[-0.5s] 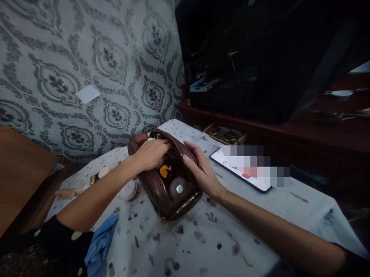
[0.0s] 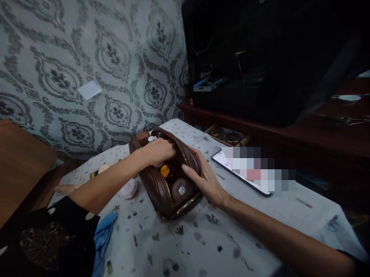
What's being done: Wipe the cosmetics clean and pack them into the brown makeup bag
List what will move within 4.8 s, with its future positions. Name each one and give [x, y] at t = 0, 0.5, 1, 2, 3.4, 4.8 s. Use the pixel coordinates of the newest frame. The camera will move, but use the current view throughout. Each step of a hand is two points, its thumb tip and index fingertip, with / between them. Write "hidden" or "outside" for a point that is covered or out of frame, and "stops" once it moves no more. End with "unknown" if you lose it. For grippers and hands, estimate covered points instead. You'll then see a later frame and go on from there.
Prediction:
brown makeup bag: [169, 177] [168, 177] [168, 176] [167, 176] [168, 175] [154, 178]
left hand: [167, 156]/[168, 157] [166, 156]/[171, 153] [166, 171]/[163, 165] [159, 164]/[157, 165] [155, 138]/[151, 135] unknown
right hand: [181, 164]/[182, 146] [180, 165]/[181, 148] [180, 166]/[181, 149] [180, 166]/[181, 149] [180, 166]/[181, 148] [139, 249]/[123, 250]

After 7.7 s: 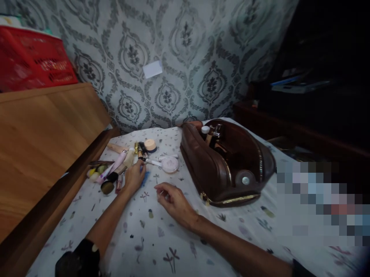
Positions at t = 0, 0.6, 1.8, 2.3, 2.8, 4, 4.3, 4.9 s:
blue cloth: [144, 178] hidden [162, 183] [137, 174] [155, 182] [145, 177] [161, 185] [142, 185]
black cosmetic tube with silver cap: [142, 148] [142, 147] [147, 180] [147, 184] [152, 187] [152, 184] stops
left hand: [144, 165]/[144, 166] [149, 155]/[145, 155] [158, 193]/[168, 185] [133, 177]/[140, 170] [150, 186]/[158, 179] [139, 181]/[149, 172] [157, 194]/[163, 182] [145, 182]/[147, 176]
right hand: [160, 196]/[153, 191] [159, 195]/[154, 192] [163, 193]/[162, 194] [165, 194]/[163, 194] [163, 191]/[163, 193] [164, 191]/[163, 190] [165, 190]/[164, 191] [164, 181]/[169, 192]

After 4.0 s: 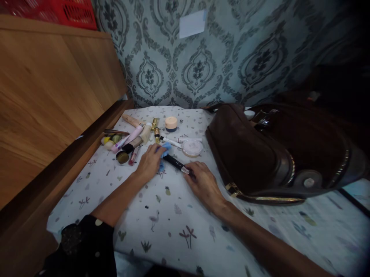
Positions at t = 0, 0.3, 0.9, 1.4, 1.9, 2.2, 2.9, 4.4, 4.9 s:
blue cloth: [164, 154] [184, 166] [161, 162] [157, 161] [157, 160] [157, 160] [159, 161] hidden [160, 162]
black cosmetic tube with silver cap: [175, 163] [175, 159] [178, 161] [175, 161] [176, 162] [177, 162] [180, 163] [193, 157] [191, 162]
left hand: [157, 157]/[169, 150] [179, 174]/[186, 163] [165, 159]/[167, 153] [163, 156]/[162, 155] stops
right hand: [185, 172]/[182, 171] [188, 171]/[185, 173] [191, 163]/[192, 174] [188, 164]/[185, 163] [190, 164]/[190, 154] [193, 163]/[192, 164] [197, 158]/[203, 172] [207, 157]/[206, 158] [209, 158]/[207, 162]

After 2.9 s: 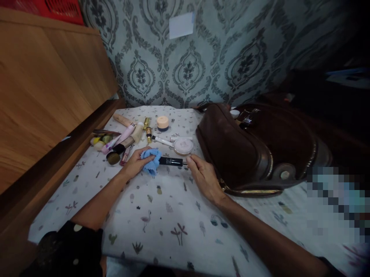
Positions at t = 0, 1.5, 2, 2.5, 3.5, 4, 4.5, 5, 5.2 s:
blue cloth: [151, 161] hidden [151, 161] [149, 157] [148, 155] [149, 158] [151, 161] [153, 160] [164, 165]
black cosmetic tube with silver cap: [171, 162] [179, 155] [176, 159] [174, 155] [169, 155] [179, 156] [173, 155] [178, 154] [196, 157]
right hand: [187, 157]/[193, 170] [196, 154]/[196, 156] [197, 156]/[196, 160] [195, 159]/[195, 159] [190, 165]/[190, 165] [195, 158]/[191, 158] [193, 157]/[189, 157] [206, 161]/[201, 159] [238, 162]/[230, 152]

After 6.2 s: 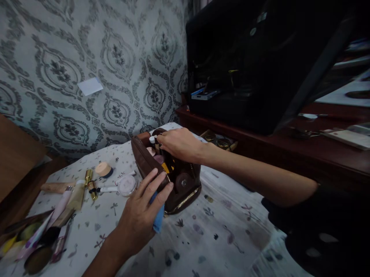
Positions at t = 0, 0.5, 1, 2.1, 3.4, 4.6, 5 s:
blue cloth: [158, 216] [157, 219] [158, 217] [157, 218] [134, 234] [88, 196] [77, 205]
cream tube with white cap: [76, 199] [76, 199] [76, 199] [76, 199] [76, 199] hidden [64, 199]
left hand: [153, 202]/[173, 183] [151, 204]/[172, 183] [149, 208]/[172, 184] [142, 215]/[170, 186] [128, 228]/[142, 211] [84, 199]/[85, 184] [69, 213]/[73, 195]
right hand: [161, 146]/[162, 145] [162, 146]/[164, 146] [163, 147]/[165, 146] [168, 145]/[170, 149] [166, 244]/[157, 249] [109, 214]/[116, 218] [111, 214]/[117, 214]

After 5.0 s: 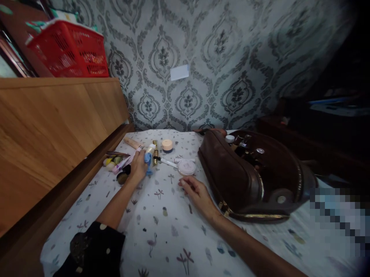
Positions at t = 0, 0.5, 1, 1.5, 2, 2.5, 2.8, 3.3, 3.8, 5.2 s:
blue cloth: [148, 161] [162, 182] [168, 159] [177, 160] [177, 170] [181, 159] [170, 160] [155, 157] [178, 183] [167, 176]
cream tube with white cap: [150, 152] [169, 168] [173, 161] [177, 181] [177, 181] [177, 181] [177, 181] [175, 182] [188, 180] [179, 184]
left hand: [143, 163]/[147, 152] [161, 185]/[169, 182] [169, 156]/[173, 155] [181, 155]/[178, 151] [182, 179]/[173, 177] [181, 164]/[179, 164] [168, 159]/[169, 157] [155, 156]/[154, 152] [182, 183]/[182, 175] [170, 175]/[172, 173]
right hand: [181, 181]/[180, 184] [184, 179]/[185, 177] [184, 180]/[185, 174] [186, 180]/[187, 173] [188, 177]/[188, 168] [193, 173]/[190, 169] [193, 172]/[189, 170] [180, 191]/[179, 176] [185, 189]/[182, 174] [183, 187]/[181, 179]

